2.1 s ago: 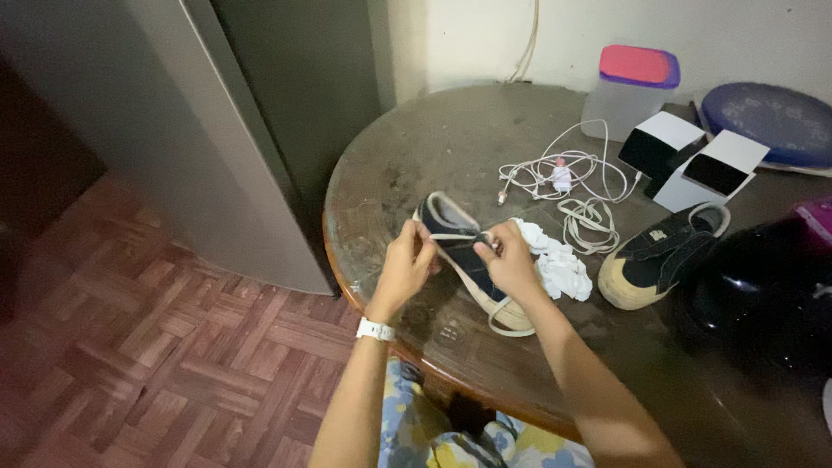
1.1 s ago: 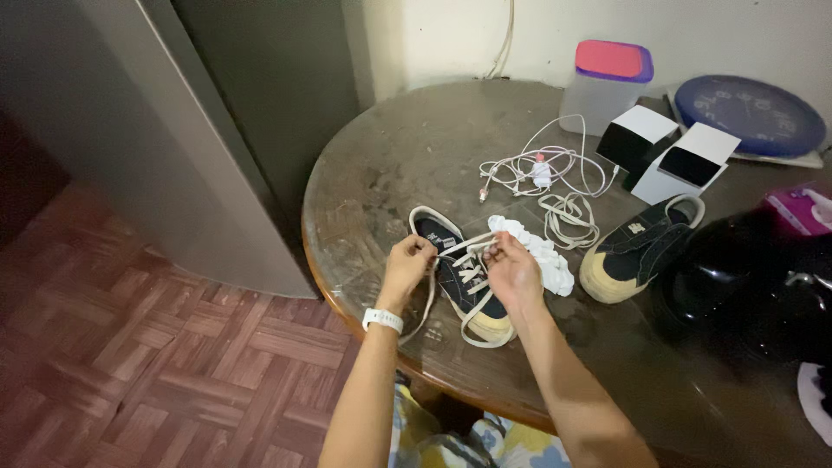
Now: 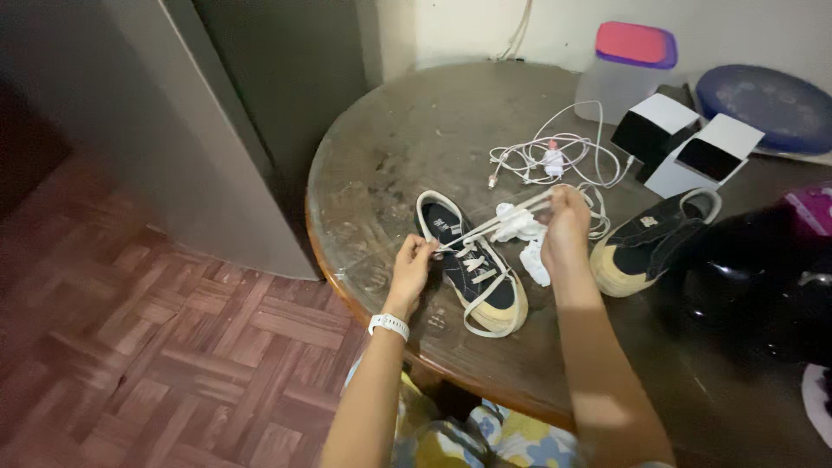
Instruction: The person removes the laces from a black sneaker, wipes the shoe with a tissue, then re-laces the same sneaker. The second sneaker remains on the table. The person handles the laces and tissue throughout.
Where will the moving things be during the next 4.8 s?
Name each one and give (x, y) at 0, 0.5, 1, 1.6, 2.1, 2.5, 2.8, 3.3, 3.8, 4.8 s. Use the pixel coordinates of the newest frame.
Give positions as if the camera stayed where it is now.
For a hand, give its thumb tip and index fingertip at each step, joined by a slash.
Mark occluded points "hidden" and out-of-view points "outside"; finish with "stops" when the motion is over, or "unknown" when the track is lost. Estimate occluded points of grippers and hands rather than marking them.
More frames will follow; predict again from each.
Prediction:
off-white shoelace: (486, 238) (456, 256) (484, 254) (486, 250) (475, 250) (465, 260) (461, 262) (465, 262) (458, 254) (473, 246)
left hand: (433, 243)/(430, 250) (436, 241)/(444, 255) (439, 235)/(443, 255) (482, 246)/(474, 237) (474, 253)/(461, 253) (456, 245)/(448, 239) (447, 243)/(439, 245) (445, 246)/(438, 244) (449, 241)/(445, 238) (467, 257)/(449, 217)
right hand: (555, 192)/(548, 192) (453, 243)/(450, 236) (515, 215)/(524, 201) (498, 256)/(514, 243) (487, 263)/(486, 252) (476, 263)/(486, 259) (479, 242)/(480, 220) (470, 230)/(471, 227) (463, 242)/(462, 253) (503, 241)/(497, 249)

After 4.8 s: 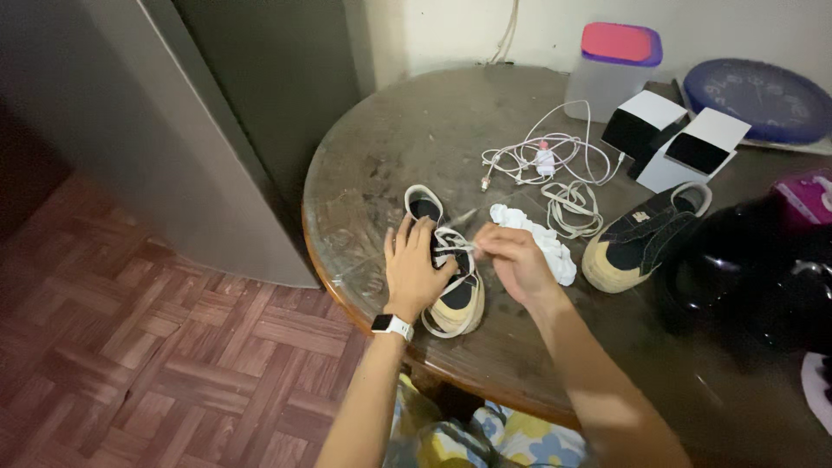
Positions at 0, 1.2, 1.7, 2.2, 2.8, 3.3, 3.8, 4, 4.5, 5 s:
off-white shoelace: (456, 248) (463, 261) (449, 261) (461, 265) (441, 273) (440, 275) (448, 279) (447, 281) (457, 257) (459, 269)
left hand: (452, 260)/(432, 220) (450, 266)/(425, 227) (447, 268)/(424, 227) (450, 267)/(424, 226) (446, 269)/(414, 243) stops
right hand: (486, 242)/(481, 251) (543, 231)/(537, 234) (442, 247)/(448, 249) (493, 255)/(497, 243) (430, 254)/(443, 242) (424, 250)/(440, 240) (441, 241)/(430, 237) (430, 257)/(430, 260) (522, 216)/(523, 229) (472, 234)/(479, 219)

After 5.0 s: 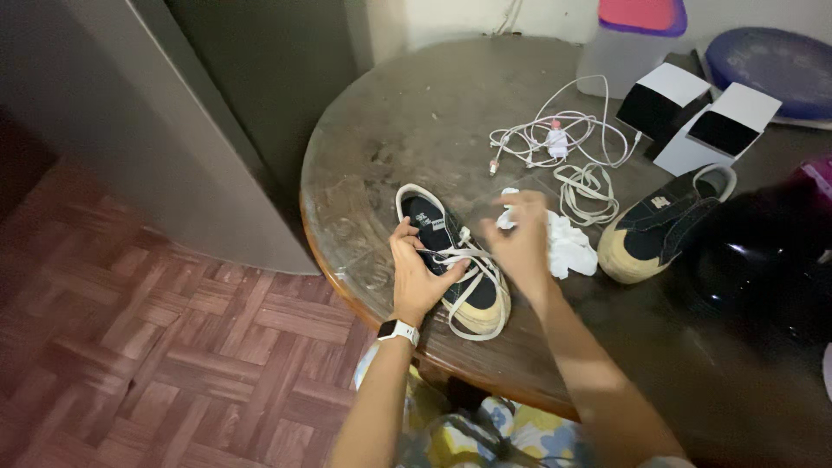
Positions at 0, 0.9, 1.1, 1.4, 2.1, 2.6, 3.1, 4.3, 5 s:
black sneaker with tan toe: (454, 261) (454, 263) (451, 263) (453, 262) (444, 258) (436, 257) (434, 256) (428, 252) (426, 248)
off-white shoelace: (471, 265) (482, 247) (476, 257) (462, 269) (462, 275) (456, 273) (452, 268) (471, 258) (503, 263)
left hand: (466, 261)/(417, 239) (467, 262)/(420, 244) (459, 259)/(422, 240) (429, 246)/(417, 222) (430, 243)/(415, 238) (426, 240)/(410, 236) (423, 239)/(407, 235) (407, 240)/(396, 236) (412, 242)/(399, 235)
right hand: (485, 228)/(492, 212) (573, 191)/(566, 199) (535, 232)/(533, 235) (465, 259)/(457, 251) (439, 267)/(454, 258) (439, 271)/(455, 268) (444, 270)/(455, 273) (431, 284)/(439, 280) (432, 260)/(441, 248)

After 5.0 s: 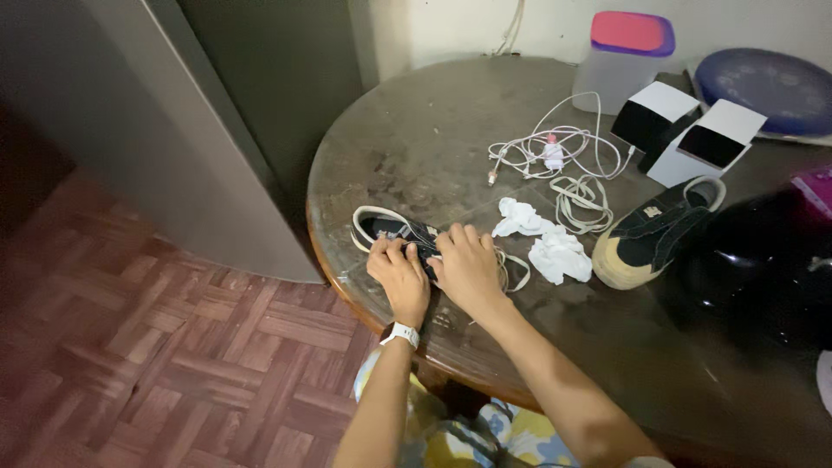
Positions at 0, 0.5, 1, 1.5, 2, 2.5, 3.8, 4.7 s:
off-white shoelace: (501, 266) (460, 252) (452, 247) (453, 245) (454, 253) (465, 239) (454, 242) (431, 236)
left hand: (413, 247)/(401, 240) (410, 243)/(394, 239) (411, 243)/(398, 239) (408, 243)/(395, 245) (414, 247)/(405, 245) (425, 251)/(419, 258) (422, 268)/(423, 239) (434, 263)/(437, 254)
right hand: (432, 264)/(441, 252) (481, 264)/(483, 264) (445, 258)/(453, 247) (464, 266)/(469, 270) (463, 270)/(472, 264) (440, 264)/(445, 264) (468, 242)/(472, 239) (460, 248)/(464, 246)

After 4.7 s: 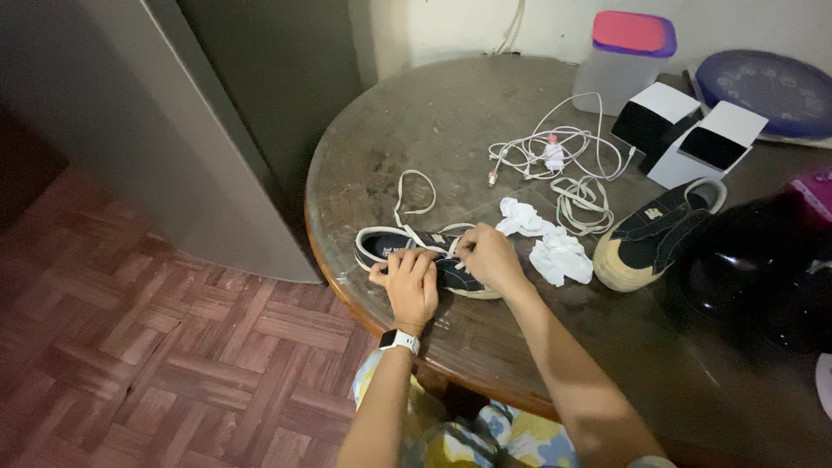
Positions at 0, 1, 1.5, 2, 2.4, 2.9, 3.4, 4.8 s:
off-white shoelace: (429, 237) (452, 242) (465, 241) (448, 241) (448, 239) (456, 244) (441, 245) (467, 242)
right hand: (458, 249)/(462, 246) (508, 227)/(506, 244) (563, 222)/(548, 229) (494, 236)/(504, 218) (468, 239)/(466, 238) (513, 225)/(518, 208) (474, 227)/(468, 233) (488, 242)/(493, 239)

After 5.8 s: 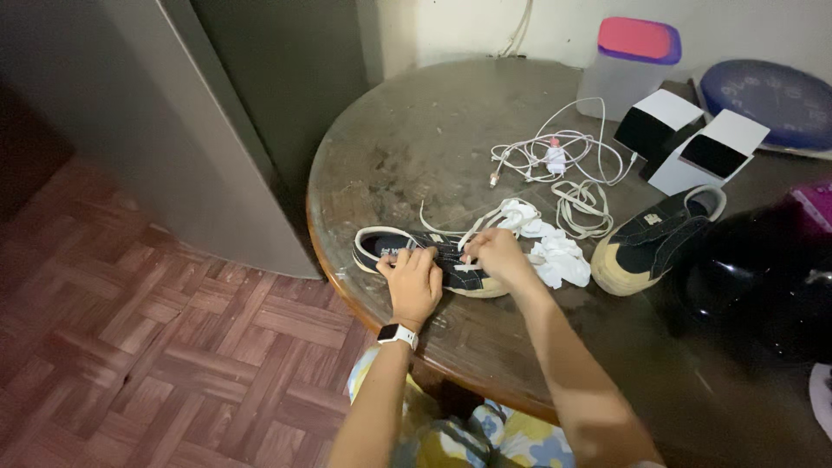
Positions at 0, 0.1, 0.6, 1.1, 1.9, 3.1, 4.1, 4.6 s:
off-white shoelace: (468, 239) (468, 241) (472, 247) (468, 238) (428, 245) (478, 254) (498, 237) (472, 264)
crumpled white tissue: (519, 216) (519, 216) (519, 216) (519, 216) (519, 216) (500, 223) (491, 222) (489, 218)
left hand: (436, 264)/(436, 252) (437, 265)/(437, 255) (438, 268)/(438, 253) (469, 286)/(470, 277) (361, 218)/(363, 230) (466, 278)/(454, 253) stops
right hand: (468, 248)/(468, 255) (471, 246)/(471, 253) (486, 248)/(483, 240) (485, 272)/(484, 268) (496, 259)/(497, 259) (500, 252)/(500, 250) (555, 204)/(555, 203) (467, 273)/(471, 263)

